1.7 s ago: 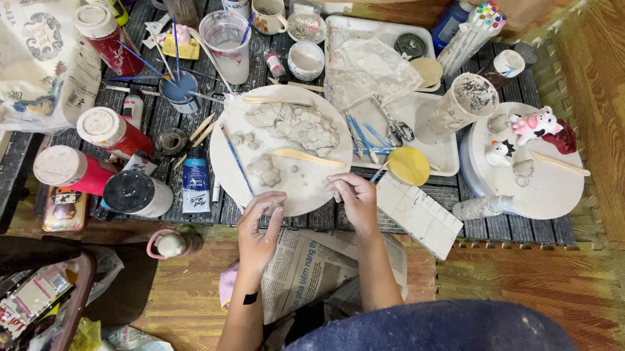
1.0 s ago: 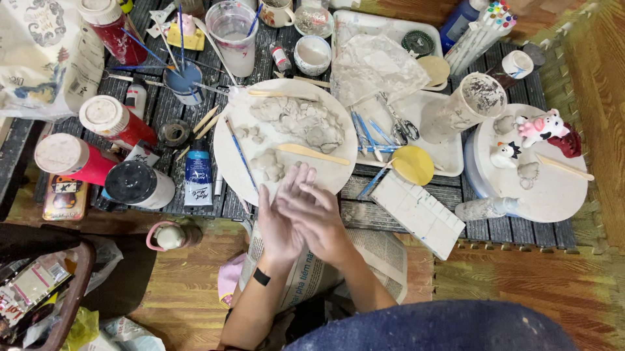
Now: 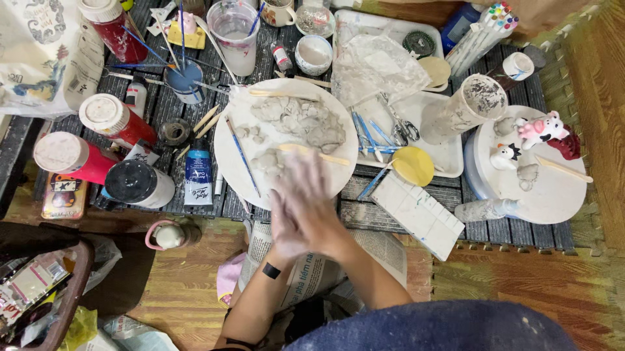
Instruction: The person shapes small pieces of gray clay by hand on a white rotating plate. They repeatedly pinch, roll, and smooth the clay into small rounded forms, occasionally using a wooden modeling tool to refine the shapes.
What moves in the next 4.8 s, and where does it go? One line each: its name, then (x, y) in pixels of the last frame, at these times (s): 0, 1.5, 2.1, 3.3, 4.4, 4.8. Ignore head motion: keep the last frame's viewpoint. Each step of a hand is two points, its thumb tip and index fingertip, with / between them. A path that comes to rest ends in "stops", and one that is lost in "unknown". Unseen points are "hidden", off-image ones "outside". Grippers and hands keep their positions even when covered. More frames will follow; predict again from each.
small gray clay piece: hidden (304, 214) (338, 130) (343, 149) (337, 175) (329, 187)
left hand: (271, 190)/(297, 165) (239, 185)/(283, 158) (229, 196)/(273, 178) (223, 192)/(265, 180) stops
right hand: (274, 235)/(274, 170) (309, 215)/(313, 204) (340, 135)/(344, 129) (346, 155)/(342, 150) (345, 178)/(341, 175) (335, 186)/(332, 190)

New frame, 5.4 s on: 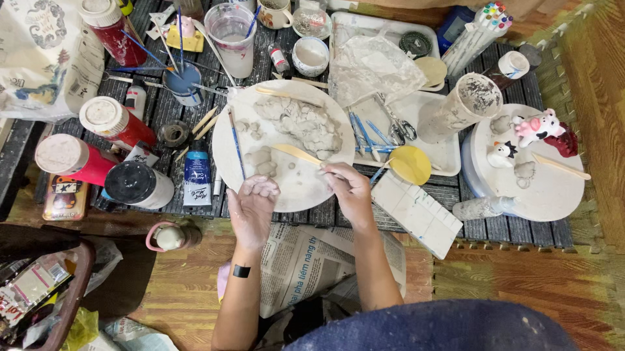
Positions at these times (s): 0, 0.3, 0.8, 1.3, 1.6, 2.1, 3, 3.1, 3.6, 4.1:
small gray clay piece: (321, 170) (320, 174) (321, 178) (317, 173) (312, 176) (312, 183) (309, 195) (309, 194) (310, 192) (304, 185)
left hand: (226, 188)/(264, 180) (226, 188)/(263, 180) (227, 188)/(263, 180) (293, 191)/(292, 178) (296, 184)/(296, 173) (300, 190)/(298, 182) (304, 201)/(303, 188) (304, 201)/(303, 189) (303, 200)/(303, 189) (301, 192)/(301, 185)
right hand: (328, 177)/(325, 171) (329, 181)/(328, 174) (329, 186)/(330, 175) (321, 178)/(319, 170) (318, 182)/(314, 175) (315, 188)/(316, 180) (316, 198)/(315, 190) (317, 196)/(315, 190) (318, 195)/(320, 189) (336, 129)/(337, 123)

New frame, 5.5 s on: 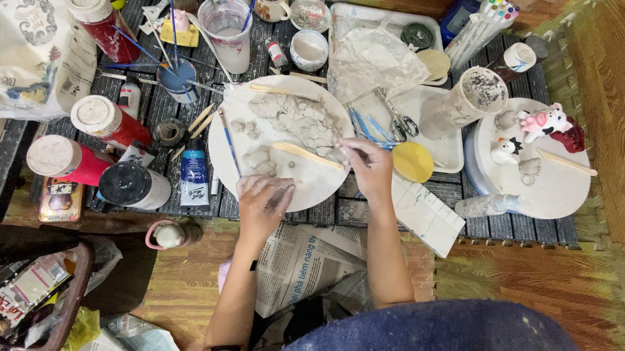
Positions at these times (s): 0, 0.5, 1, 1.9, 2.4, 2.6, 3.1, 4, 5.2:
small gray clay piece: (293, 184) (291, 184) (292, 185) (310, 189) (310, 190) (311, 190) (310, 193) (309, 191) (247, 158)
left hand: (290, 189)/(289, 183) (289, 188)/(287, 182) (289, 189)/(287, 184) (304, 195)/(302, 187) (305, 198)/(303, 188) (304, 196)/(302, 187) (304, 199)/(303, 189) (304, 198)/(302, 189) (242, 164)/(240, 157)
right hand: (345, 151)/(343, 143) (340, 169)/(339, 163) (330, 179)/(326, 173) (319, 189)/(316, 185) (316, 195)/(314, 188) (316, 195)/(314, 187) (316, 194)/(314, 190) (316, 194)/(315, 186) (318, 189)/(316, 183)

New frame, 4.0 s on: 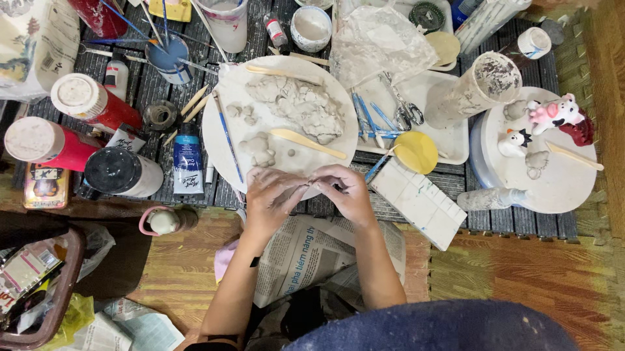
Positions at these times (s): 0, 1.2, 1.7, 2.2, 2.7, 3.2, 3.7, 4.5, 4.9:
small gray clay piece: (310, 181) (245, 145) (246, 139) hidden hidden hidden hidden hidden hidden
small gray clay ball: hidden hidden hidden hidden (341, 129) (342, 129) (343, 155) (312, 185) (327, 177)
left hand: (305, 188)/(303, 179) (240, 151)/(238, 144) (242, 146)/(241, 133) (270, 171)/(267, 165) (304, 187)/(304, 179) (316, 202)/(315, 195) (299, 192)/(297, 185) (286, 206)/(279, 195) (286, 198)/(281, 188)
right hand: (317, 184)/(316, 176) (319, 179)/(317, 172) (319, 177)/(317, 172) (350, 153)/(347, 149) (342, 133)/(347, 125) (343, 131)/(349, 127) (344, 160)/(344, 153) (320, 191)/(316, 187) (337, 176)/(326, 176)

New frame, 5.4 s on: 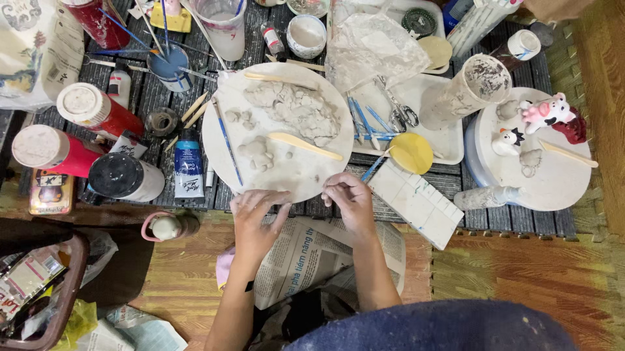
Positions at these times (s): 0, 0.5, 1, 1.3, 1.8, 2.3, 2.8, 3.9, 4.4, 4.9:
small gray clay ball: (326, 186) (334, 178) hidden hidden hidden (282, 219) (297, 211) (298, 175) (307, 180) (301, 199)
left hand: (288, 205)/(287, 195) (284, 208)/(283, 197) (260, 178)/(297, 166) (271, 216)/(301, 171) (262, 181)/(297, 159) (247, 182)/(284, 158) (236, 189)/(277, 165) (293, 190)/(290, 175) (291, 195)/(290, 185) (296, 207)/(289, 192)
right hand: (329, 186)/(329, 185) (337, 184)/(335, 175) (299, 202)/(294, 182) (276, 261)/(258, 191) (308, 229)/(305, 192) (286, 225)/(284, 211) (297, 214)/(303, 205) (309, 184)/(304, 172) (313, 188)/(310, 175) (304, 202)/(304, 195)

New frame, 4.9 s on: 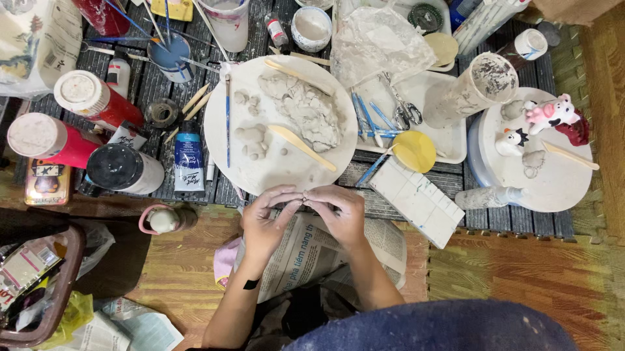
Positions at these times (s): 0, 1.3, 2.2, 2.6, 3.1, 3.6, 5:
small gray clay ball: (304, 197) (314, 207) (276, 215) (281, 213) (288, 211) (295, 208) (313, 173)
left hand: (298, 204)/(292, 189) (271, 195)/(285, 186) (259, 185)/(294, 174) (268, 200)/(296, 163) (273, 198)/(288, 165) (266, 178)/(304, 158) (308, 186)/(307, 174)
right hand: (307, 200)/(308, 192) (321, 206)/(318, 205) (285, 226)/(282, 216) (269, 218)/(277, 161) (306, 250)/(294, 171) (304, 217)/(306, 202) (321, 180)/(319, 172)

